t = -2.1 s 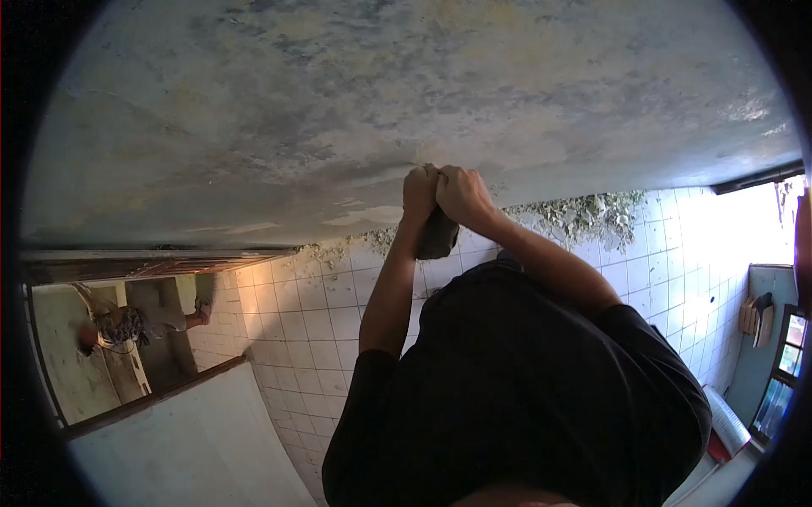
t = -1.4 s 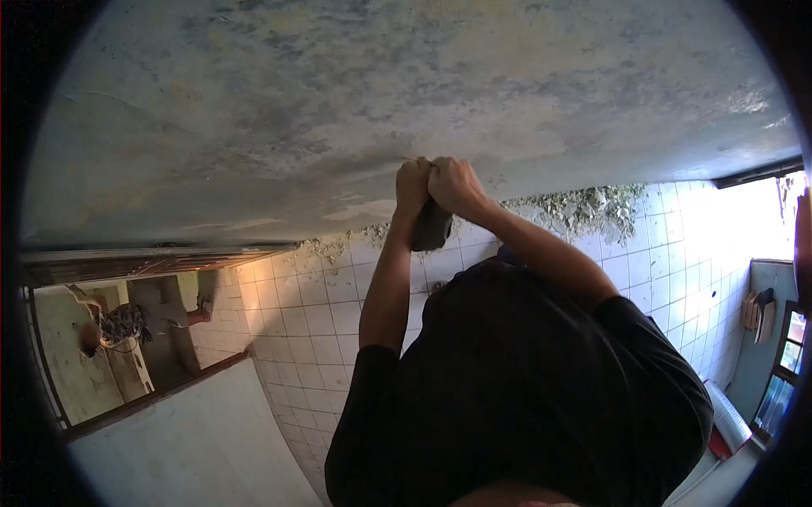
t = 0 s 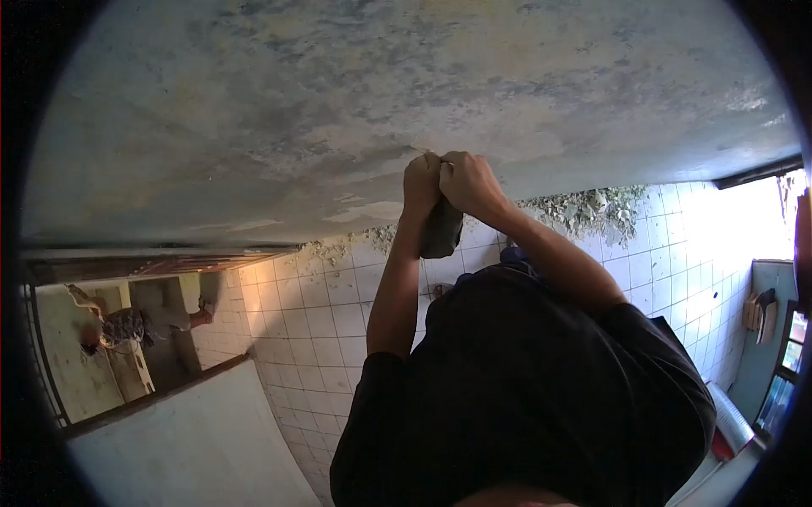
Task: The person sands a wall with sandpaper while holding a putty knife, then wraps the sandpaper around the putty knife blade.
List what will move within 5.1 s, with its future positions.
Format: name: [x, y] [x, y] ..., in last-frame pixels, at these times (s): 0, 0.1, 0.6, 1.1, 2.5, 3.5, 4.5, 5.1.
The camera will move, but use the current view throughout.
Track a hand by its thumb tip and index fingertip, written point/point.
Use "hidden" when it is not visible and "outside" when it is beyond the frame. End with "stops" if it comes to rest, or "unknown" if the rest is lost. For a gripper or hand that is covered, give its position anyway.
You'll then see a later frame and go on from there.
left hand: [439, 164]/[433, 163] [438, 163]/[432, 163] [435, 162]/[429, 162] [430, 167]/[423, 164] [438, 154]/[434, 156] [438, 153]/[431, 149] [442, 150]/[435, 152] [438, 146]/[433, 145]
right hand: [444, 165]/[446, 171] [443, 160]/[444, 166] [440, 160]/[442, 167] [434, 167]/[434, 173] [452, 156]/[448, 160] [458, 148]/[453, 150] [462, 149]/[456, 151] [458, 144]/[454, 149]

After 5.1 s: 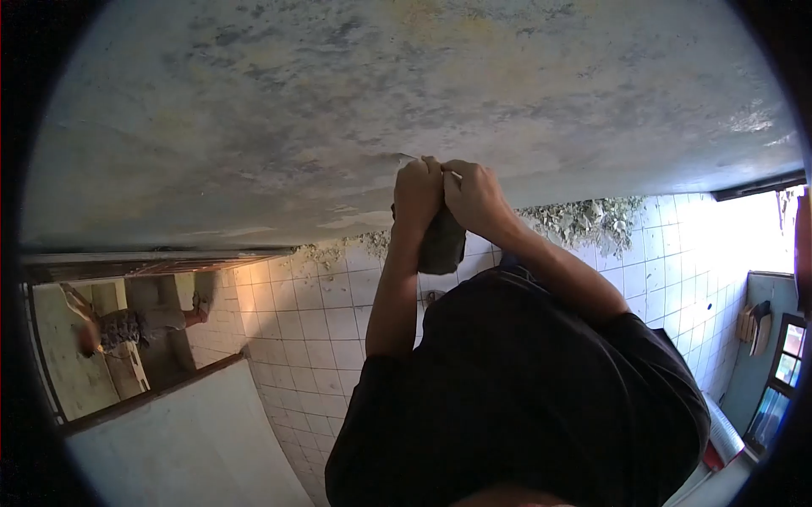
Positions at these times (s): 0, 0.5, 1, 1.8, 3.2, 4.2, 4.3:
dark sandpaper sheet: [441, 243] [437, 246] [434, 245] [433, 247] [420, 242] [413, 245] [412, 247]
metal putty knife: [440, 169] [436, 171] [435, 171] [431, 172] [418, 181] [415, 186] [413, 186]
left hand: [430, 167]/[426, 165] [431, 166]/[425, 168] [432, 172]/[426, 171] [429, 176]/[422, 175] [422, 186]/[416, 185] stops
right hand: [449, 171]/[445, 175] [445, 178]/[442, 180] [446, 180]/[445, 187] [439, 180]/[437, 182] [421, 187]/[423, 192] [415, 196]/[418, 199] [414, 192]/[417, 195]

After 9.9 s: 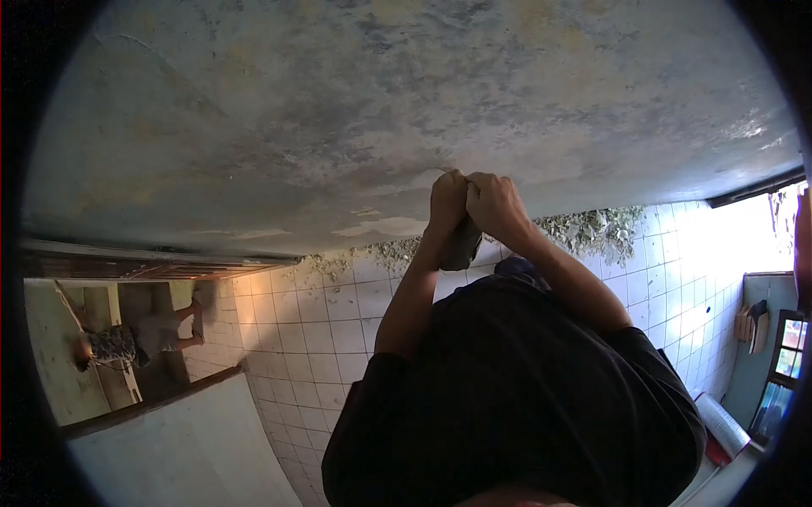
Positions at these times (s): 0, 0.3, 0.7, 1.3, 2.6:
metal putty knife: [464, 179] [477, 177] [475, 175] [479, 176] [463, 216]
left hand: [468, 183]/[460, 182] [476, 180]/[470, 180] [470, 178]/[463, 179] [473, 179]/[465, 176] [444, 196]/[445, 218]
right hand: [475, 183]/[473, 188] [488, 181]/[481, 181] [486, 179]/[481, 178] [492, 178]/[483, 178] [469, 216]/[470, 215]

